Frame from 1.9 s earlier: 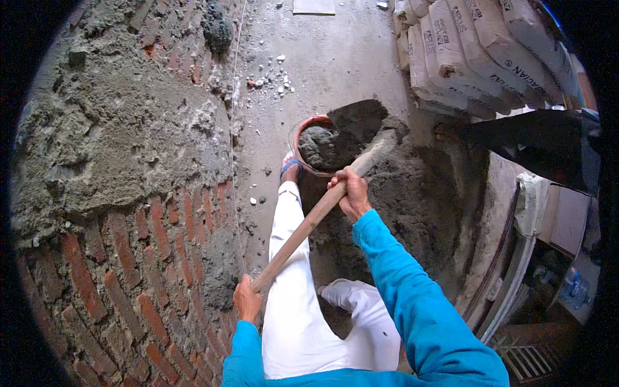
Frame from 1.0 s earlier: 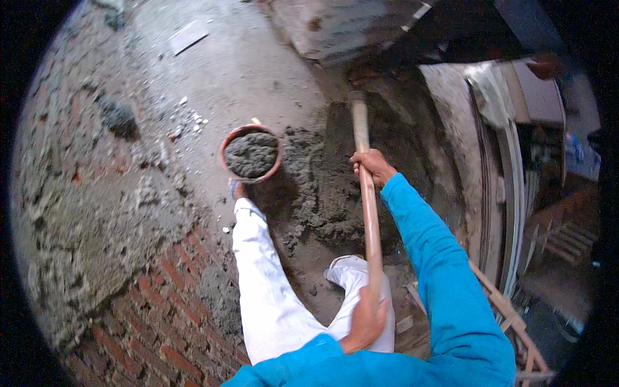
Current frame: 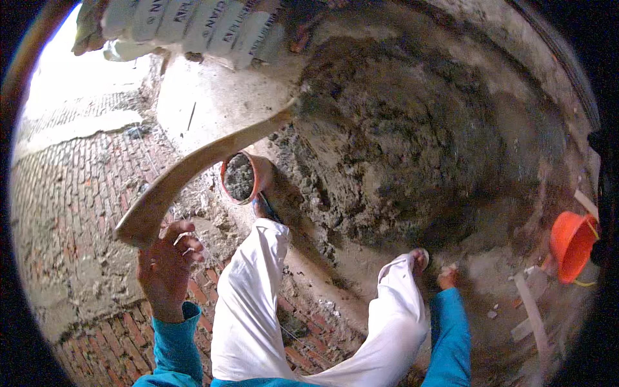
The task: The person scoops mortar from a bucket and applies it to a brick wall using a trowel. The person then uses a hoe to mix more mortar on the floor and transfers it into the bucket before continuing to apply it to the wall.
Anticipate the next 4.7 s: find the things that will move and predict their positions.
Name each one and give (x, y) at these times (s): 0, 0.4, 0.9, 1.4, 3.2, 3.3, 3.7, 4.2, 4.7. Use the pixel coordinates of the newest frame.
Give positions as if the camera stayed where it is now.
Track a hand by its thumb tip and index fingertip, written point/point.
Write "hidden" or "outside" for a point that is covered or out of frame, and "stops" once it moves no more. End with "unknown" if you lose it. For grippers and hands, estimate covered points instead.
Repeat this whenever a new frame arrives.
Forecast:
red mortar bucket: (244, 177) (244, 177) (244, 177) (248, 177) (179, 123) stops
trowel with wooden handle: (451, 266) (472, 272) (336, 314) (182, 200) (132, 118) (133, 119) (142, 128) (141, 127) (131, 140)
thin white guide string: (160, 187) (160, 187) (160, 187) (160, 187) (160, 187) (160, 187) (160, 187) (145, 176) (140, 178)
left hand: (143, 244)/(172, 209) (192, 242)/(202, 240) (236, 195)/(242, 203) (236, 180)/(250, 185) (160, 175)/(156, 175) (161, 178)/(156, 179) (171, 195)/(169, 198) (161, 201)/(163, 202) (160, 205)/(163, 206)
right hand: (436, 268)/(443, 267) (470, 275)/(478, 263) (384, 331)/(410, 296) (223, 279)/(236, 251) (180, 92)/(182, 90) (182, 94)/(184, 92) (190, 118)/(193, 117) (186, 124)/(190, 123) (164, 148)/(166, 146)

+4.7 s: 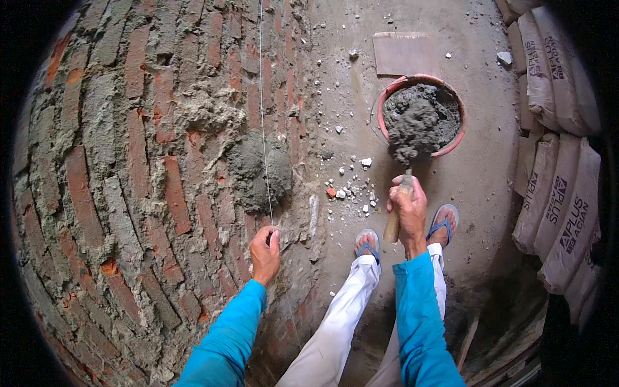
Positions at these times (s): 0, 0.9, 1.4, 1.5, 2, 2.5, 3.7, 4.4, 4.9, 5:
trowel with wooden handle: (409, 160) (437, 156) (441, 122) (430, 125) (438, 134) (459, 126) (431, 130) (438, 135) (445, 122) (428, 140)
thin white guide string: (264, 145) (288, 122) (292, 122) (293, 121) (293, 121) (293, 121) (292, 122) (293, 129) (292, 137) (292, 137)
left hand: (276, 233)/(278, 233) (298, 227)/(298, 226) (303, 242)/(293, 231) (305, 247)/(291, 233) (308, 249)/(289, 233) (315, 243)/(306, 226) (310, 238)/(295, 226) (311, 246)/(301, 236) (310, 257)/(290, 246) (310, 261)/(290, 251)
right hand: (393, 192)/(395, 183) (440, 196)/(445, 188) (443, 133)/(448, 132) (436, 137)/(442, 137) (445, 149)/(445, 151) (447, 170)/(445, 162) (441, 144)/(446, 144) (444, 148)/(444, 147) (460, 147)/(462, 148) (450, 151)/(453, 153)

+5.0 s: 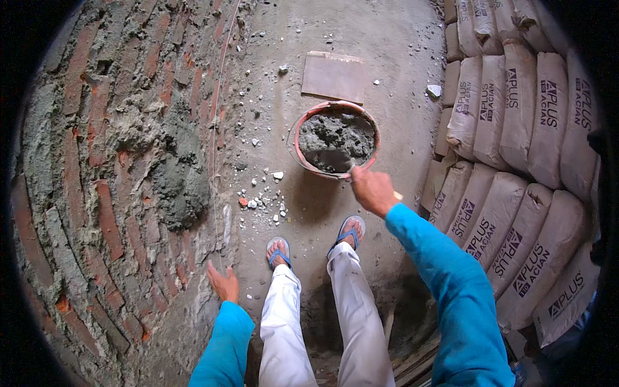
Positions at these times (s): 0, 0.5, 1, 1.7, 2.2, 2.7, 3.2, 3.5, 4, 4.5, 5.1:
trowel with wooden handle: (340, 164) (384, 125) (357, 162) (277, 237) (314, 256) (288, 255) (370, 137) (344, 142) (352, 159) (294, 206) (293, 225)
thin white guide string: (213, 155) (213, 155) (214, 177) (216, 208) (200, 230) (198, 222) (218, 177) (225, 166) (225, 166) (218, 192) (205, 173)
left hand: (228, 270)/(209, 261) (237, 274)/(219, 266) (235, 279)/(219, 271) (227, 276)/(219, 266) (210, 279)/(213, 278) (214, 277)/(215, 277) (226, 273)/(222, 270) (232, 296)/(215, 287) (230, 278)/(213, 269) (216, 269)/(218, 268) (213, 269)/(215, 268)
right hand: (361, 175)/(363, 177) (395, 140)/(400, 142) (372, 178)/(371, 176) (273, 269)/(274, 262) (275, 269)/(287, 266) (272, 287)/(282, 274) (382, 161)/(384, 161) (352, 152)/(355, 150) (351, 175)/(354, 167) (279, 237)/(280, 227) (269, 257)/(276, 249)

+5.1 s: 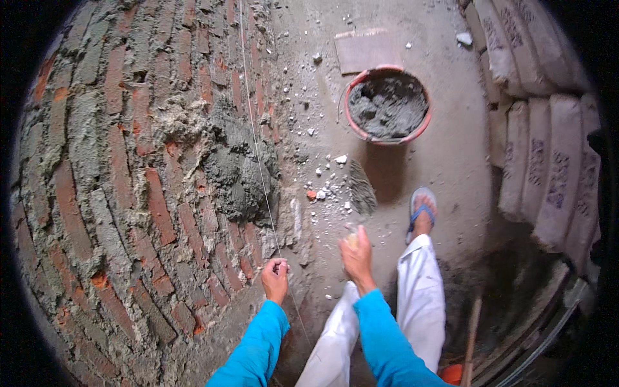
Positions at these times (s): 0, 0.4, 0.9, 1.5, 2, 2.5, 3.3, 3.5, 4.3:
trowel with wooden handle: (362, 201) (417, 107) (412, 89) (407, 129) (378, 128) (282, 142) (397, 111) (402, 119) (429, 193)
thin white guide string: (257, 155) (263, 139) (264, 135) (264, 135) (267, 150) (247, 152) (273, 149) stops
left hand: (283, 263)/(285, 262) (299, 253)/(289, 247) (323, 276)/(305, 264) (317, 307)/(301, 298) (291, 257)/(290, 256) (275, 264)/(278, 263) (304, 293)/(287, 284) (322, 343)/(309, 338) (341, 353)/(329, 337)
right hand: (340, 240)/(347, 231) (437, 137)/(439, 136) (434, 110)/(437, 108) (414, 146)/(418, 144) (382, 162)/(383, 161) (287, 172)/(294, 167) (406, 114)/(410, 116) (408, 136)/(411, 136) (405, 242)/(407, 234)

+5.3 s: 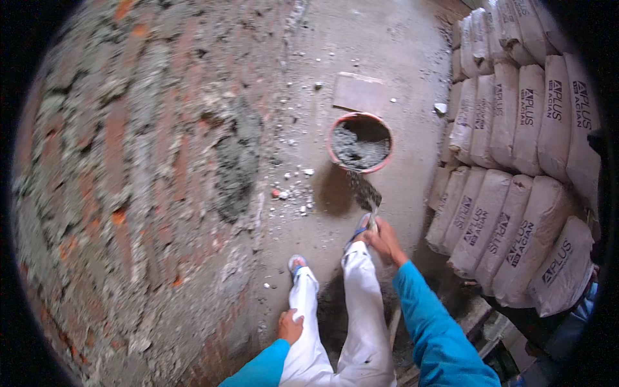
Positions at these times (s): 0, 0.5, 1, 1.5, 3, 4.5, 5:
red mortar bucket: (360, 142) (360, 142) (364, 142) (368, 138) (363, 136) (384, 7) (383, 8)
trowel with wooden handle: (368, 199) (347, 134) (376, 137) (382, 173) (394, 152) (408, 14) (392, 13)
left hand: (303, 317)/(296, 309) (321, 172)/(318, 170) (332, 156)/(334, 152) (342, 145)/(343, 141) (350, 140)/(351, 145) outside (349, 29)/(345, 27)
right hand: (365, 234)/(369, 228) (359, 148)/(362, 146) (383, 152)/(386, 152) (381, 169)/(379, 175) (403, 182)/(406, 178) (415, 22)/(419, 25) (402, 20)/(403, 18)

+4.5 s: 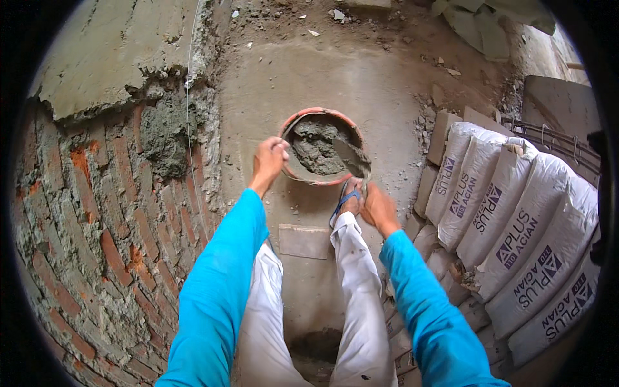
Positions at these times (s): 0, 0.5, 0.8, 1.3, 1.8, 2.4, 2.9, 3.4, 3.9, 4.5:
trowel with wooden handle: (357, 163) (334, 152) (343, 161) (324, 167) (325, 168) (310, 128) (263, 147) (327, 133) (318, 160) (318, 165)
thin white guide string: (190, 145) (190, 145) (190, 145) (190, 145) (189, 126) (170, 123) (171, 115) (186, 123) (188, 127) (194, 146)
left hand: (288, 148)/(290, 146) (273, 216)/(269, 199) (247, 267)/(245, 249) (250, 283)/(246, 269) (207, 212)/(201, 206) (192, 228)/(196, 227) (191, 225)/(193, 223) (210, 222)/(203, 212) (230, 280)/(213, 262) (212, 233)/(205, 223)
right hand: (362, 195)/(369, 192) (346, 176)/(348, 171) (343, 181)/(353, 178) (322, 184)/(327, 176) (316, 186)/(320, 182) (272, 153)/(277, 152) (245, 189)/(254, 187) (337, 149)/(340, 149) (316, 170)/(321, 176) (308, 184)/(317, 176)

